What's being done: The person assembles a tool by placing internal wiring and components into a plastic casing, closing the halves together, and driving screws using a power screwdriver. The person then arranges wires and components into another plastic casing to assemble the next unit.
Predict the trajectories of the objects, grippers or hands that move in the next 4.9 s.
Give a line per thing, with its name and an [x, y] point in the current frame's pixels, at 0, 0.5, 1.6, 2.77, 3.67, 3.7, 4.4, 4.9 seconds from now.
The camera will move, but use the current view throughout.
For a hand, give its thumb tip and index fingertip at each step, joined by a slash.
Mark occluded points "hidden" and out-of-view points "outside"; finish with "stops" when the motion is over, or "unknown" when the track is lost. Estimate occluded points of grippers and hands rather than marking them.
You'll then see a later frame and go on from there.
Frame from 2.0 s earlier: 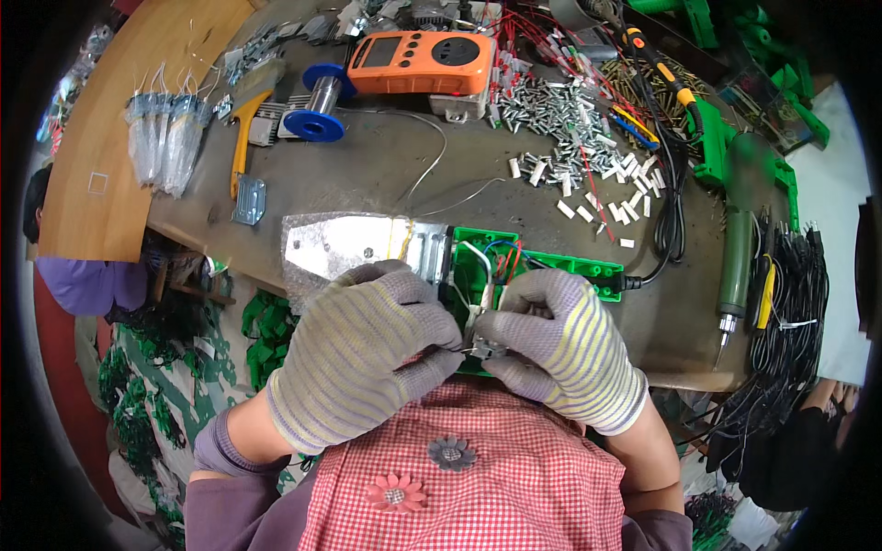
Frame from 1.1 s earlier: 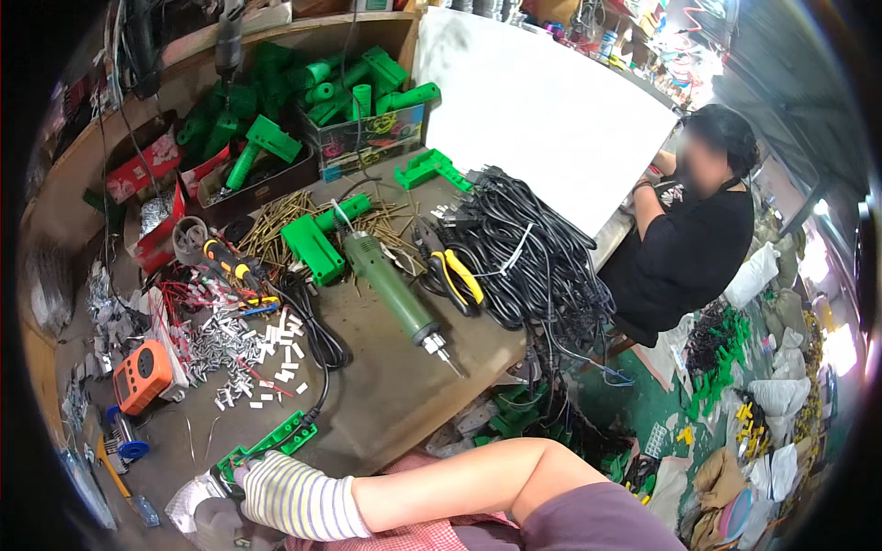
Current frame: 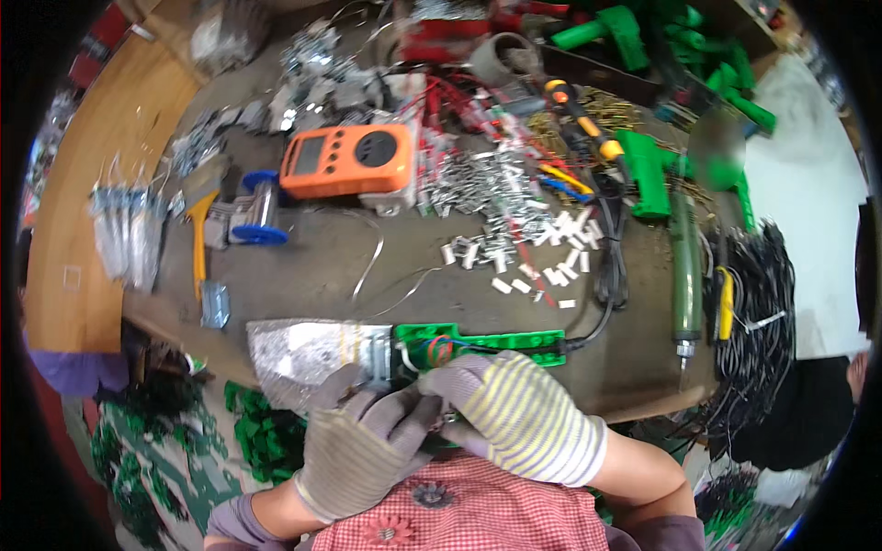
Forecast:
green plastic casing cover half: [648, 168] [648, 168] [648, 168] [648, 168] [625, 134] [635, 129] [601, 348] [675, 308]
small metal thermostat component: [449, 416] hidden [447, 410] [453, 413] [422, 413] [420, 412] [448, 408] [448, 411]
bunch of colored internal wires: [433, 350] [414, 352] [428, 350] [432, 355] [438, 346] stops
left hand: [423, 454]/[430, 408] [429, 440]/[429, 413] [424, 437]/[430, 410] [433, 438]/[432, 407] [421, 448]/[420, 402] [420, 448]/[417, 401] [431, 448]/[435, 402] [428, 444]/[433, 397]
right hand: [444, 426]/[436, 390] [411, 360]/[412, 337] [432, 357]/[423, 338] [454, 366]/[443, 342] [627, 146]/[658, 124] [635, 136]/[666, 116] [638, 341]/[633, 300] [607, 342]/[589, 261]

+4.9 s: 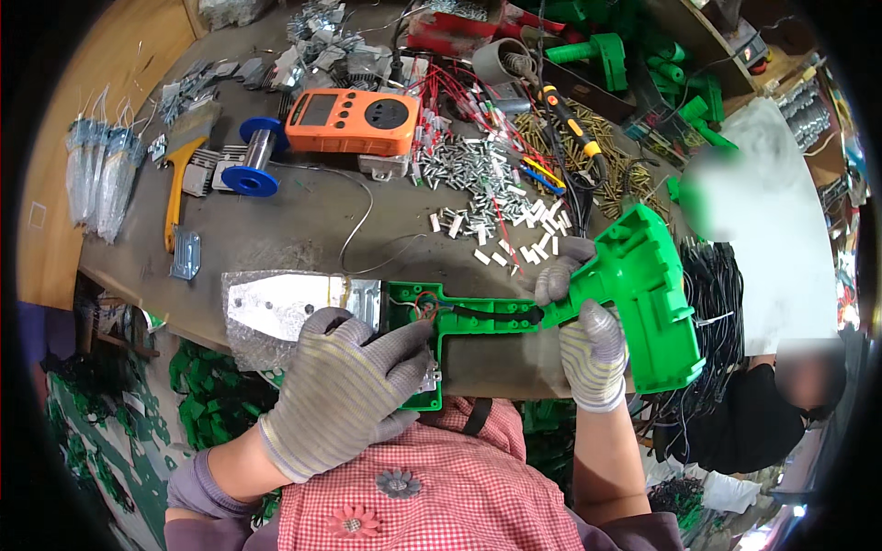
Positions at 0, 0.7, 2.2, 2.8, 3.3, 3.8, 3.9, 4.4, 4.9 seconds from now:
green tool body with bubble-wrapped metal plate: [400, 304] [400, 304] [400, 304] [345, 307] [313, 317] [313, 313] [313, 311] [309, 316] [319, 314]
green plastic casing cover half: [641, 289] [524, 339] [413, 343] [403, 321] [431, 336] [430, 338] [430, 339] [427, 339] [426, 318]
left hand: [406, 413]/[415, 363] [413, 418]/[423, 362] [393, 402]/[402, 244] [380, 451]/[405, 238] [400, 421]/[459, 303] [410, 428]/[456, 307] [412, 428]/[457, 307] [408, 419]/[456, 302] [508, 365]/[498, 242]
right hand: [591, 304]/[568, 243] [497, 308]/[504, 273] [413, 324]/[452, 262] [469, 258]/[485, 260] [495, 409]/[467, 386] [495, 430]/[425, 382] [501, 429]/[428, 380] [479, 326]/[499, 281] [435, 330]/[453, 293]

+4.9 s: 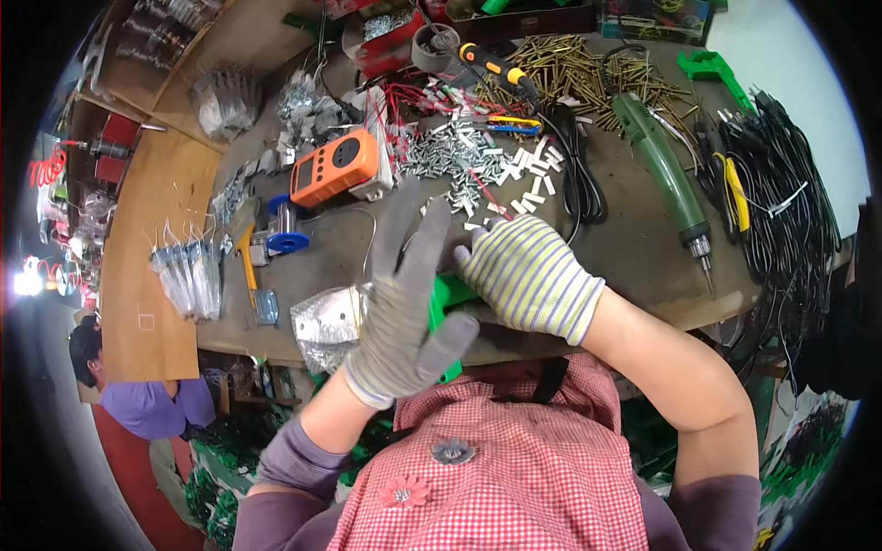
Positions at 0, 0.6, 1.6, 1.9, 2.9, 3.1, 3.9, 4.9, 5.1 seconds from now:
green tool body with bubble-wrapped metal plate: [351, 313] [388, 306] stops
green plastic casing cover half: [445, 296] [411, 305] stops
small silver screw: hidden hidden hidden [480, 162] [519, 277] [523, 282] [512, 279] stops
small silver screw: hidden hidden hidden hidden hidden hidden [526, 245] [516, 261] [514, 264]
left hand: [489, 322]/[453, 210] [426, 228]/[422, 193] [440, 230]/[436, 217] [448, 214]/[444, 208] [441, 211]/[434, 205] [437, 211]/[431, 203] [409, 270]/[416, 255] [420, 244]/[416, 240] [398, 310]/[396, 298]
right hand: [468, 305]/[477, 267] [510, 240]/[522, 204] [504, 184]/[503, 183] [495, 172]/[491, 157] [531, 297]/[542, 268] [536, 311]/[541, 281] [545, 265]/[539, 243] [505, 282]/[509, 272] [471, 393]/[461, 382]

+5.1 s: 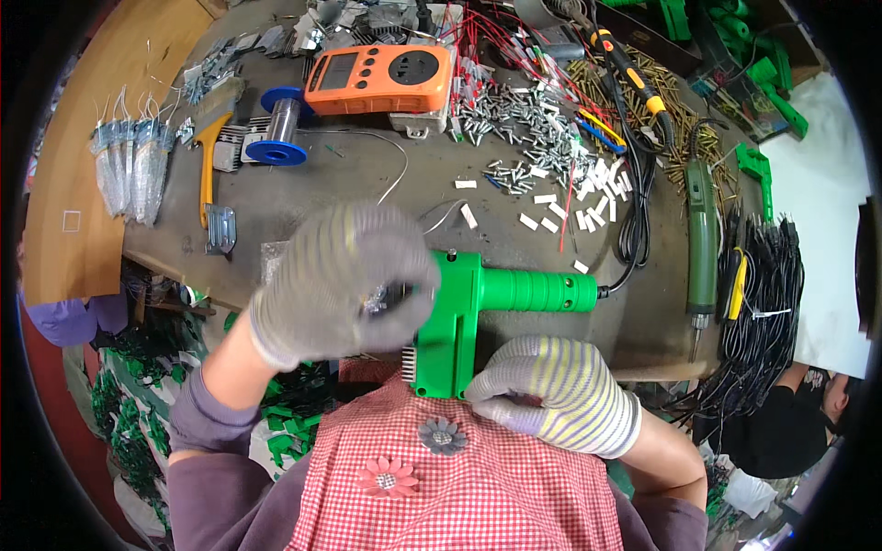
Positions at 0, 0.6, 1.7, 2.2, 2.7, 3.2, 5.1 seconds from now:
green tool body with bubble-wrapped metal plate: [408, 292] [408, 292] [408, 292] [408, 292] [408, 292] [408, 292] [435, 260]
green plastic casing cover half: [456, 303] [456, 303] [456, 303] [456, 303] [456, 303] [456, 303] [473, 365]
olive green power screwdriver: [703, 245] [703, 245] [703, 245] [703, 245] [703, 245] [700, 236] [757, 306]
long brass screw: hidden hidden [636, 214] [510, 242] hidden hidden hidden
long brass screw: hidden hidden [632, 233] [495, 316] hidden hidden hidden
left hand: [415, 297]/[427, 288] [402, 406]/[412, 387] [520, 266]/[528, 231] [496, 263]/[501, 248] [504, 279]/[540, 264] [526, 288]/[513, 253] [547, 292]/[536, 266]
right hand: [488, 410]/[479, 396] [474, 433]/[476, 403] [659, 205]/[658, 194] [513, 335]/[519, 312] [500, 351]/[503, 331] [689, 260]/[725, 228] [659, 379]/[667, 250]

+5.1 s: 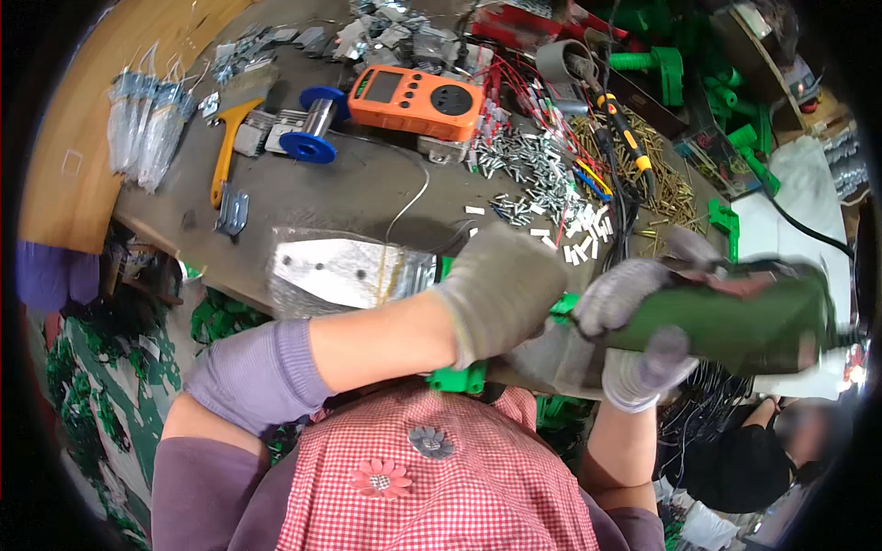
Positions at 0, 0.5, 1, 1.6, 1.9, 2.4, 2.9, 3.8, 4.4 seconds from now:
green tool body with bubble-wrapped metal plate: [431, 275] [404, 275] [365, 282] [374, 289] [377, 308] [376, 312] [374, 312] [367, 307] [465, 339]
green plastic casing cover half: [459, 375] [504, 340] [508, 314] [519, 321] [527, 350] [530, 354] [530, 348] [522, 344] [507, 342]
olive green power screwdriver: [717, 324] [635, 469] [624, 550] [576, 515] [639, 397] [653, 294] [633, 273] [585, 257] [664, 283]
left hand: [531, 314]/[524, 290] [525, 286]/[518, 252] [450, 321]/[516, 278] [463, 319]/[518, 278] [473, 350]/[527, 329] [477, 355]/[521, 337] [481, 354]/[520, 335] [498, 348]/[498, 313] [453, 360]/[489, 307]
right hand: [635, 380]/[644, 276] [589, 502]/[607, 358] [618, 544]/[601, 451] [597, 507]/[546, 468] [639, 444]/[589, 317] [672, 424]/[645, 139] [670, 423]/[604, 133] [619, 374]/[571, 172] [775, 304]/[705, 193]

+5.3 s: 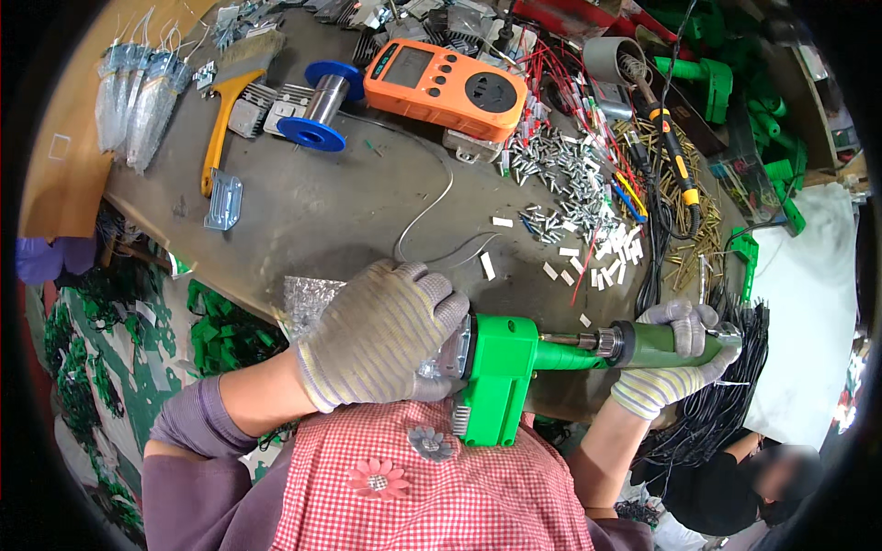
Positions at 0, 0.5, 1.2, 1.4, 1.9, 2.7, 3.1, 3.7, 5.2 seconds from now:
green tool body with bubble-wrapped metal plate: [462, 347] [467, 349] [462, 344] [460, 343] [467, 344] [470, 351] [469, 348] [466, 337] [457, 329]
olive green power screwdriver: [659, 344] [656, 343] [655, 375] [648, 376] [656, 374] [645, 379] [639, 374] [637, 375] [700, 341]
left hand: [440, 384]/[451, 304] [444, 388]/[465, 302] [442, 377]/[472, 291] [443, 375]/[474, 289] [448, 382]/[475, 294] [448, 385]/[483, 289] [451, 381]/[485, 289] [441, 369]/[484, 284] [546, 372]/[539, 351]
right hand: [739, 348]/[716, 326] [745, 348]/[717, 325] [740, 383]/[720, 356] [733, 381]/[710, 356] [738, 377]/[716, 358] [728, 376]/[699, 374] [722, 368]/[692, 372] [724, 379]/[694, 370] [721, 340]/[714, 318]

